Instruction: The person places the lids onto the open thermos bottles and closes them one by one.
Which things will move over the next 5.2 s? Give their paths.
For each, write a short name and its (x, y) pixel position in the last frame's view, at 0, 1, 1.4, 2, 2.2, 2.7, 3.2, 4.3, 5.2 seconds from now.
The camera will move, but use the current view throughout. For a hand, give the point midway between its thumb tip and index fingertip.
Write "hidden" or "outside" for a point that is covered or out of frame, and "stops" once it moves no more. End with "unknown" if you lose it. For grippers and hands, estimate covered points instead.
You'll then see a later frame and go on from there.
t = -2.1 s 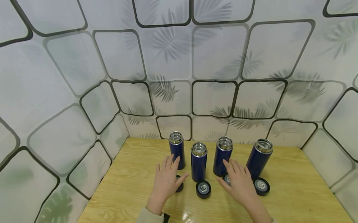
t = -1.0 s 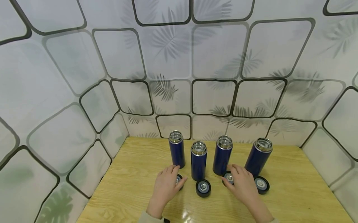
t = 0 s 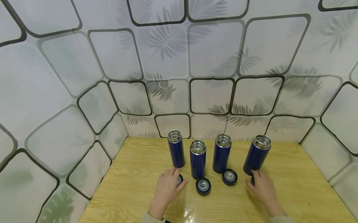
dark blue thermos lid: (255, 181) (257, 181) (257, 181) (259, 182) (259, 182) (259, 183) (260, 182) (264, 181) (267, 179)
left hand: (185, 174) (186, 177) (189, 176) (203, 173) (207, 171) (227, 164) (244, 157) (256, 145) (262, 146)
right hand: (249, 176) (257, 181) (258, 181) (260, 182) (260, 182) (261, 183) (261, 183) (261, 183) (262, 185)

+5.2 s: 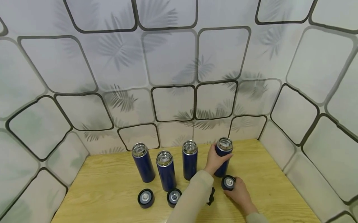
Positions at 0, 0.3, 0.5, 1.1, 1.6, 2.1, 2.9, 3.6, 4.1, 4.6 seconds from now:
dark blue thermos bottle: (223, 158) (222, 158) (223, 160) (223, 170) (221, 180) (218, 185) (217, 186) stops
dark blue thermos lid: (229, 183) (229, 184) (232, 183) (246, 176) (244, 169) (242, 168) (235, 167) (225, 167) (221, 170) (220, 171)
left hand: (225, 147) (225, 148) (226, 149) (226, 160) (224, 171) (220, 176) stops
right hand: (230, 185) (230, 186) (232, 185) (246, 174) (245, 168) (242, 168) (233, 165) (222, 165) (216, 167) (216, 168)

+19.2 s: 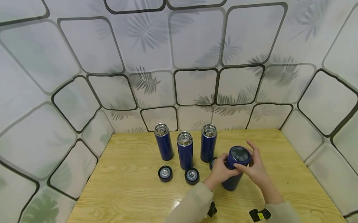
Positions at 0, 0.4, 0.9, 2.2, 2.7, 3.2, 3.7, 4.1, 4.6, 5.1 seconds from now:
left hand: (238, 163) (238, 163) (238, 163) (238, 164) (237, 164) (237, 162) (237, 164) (237, 164) (236, 163) (230, 164)

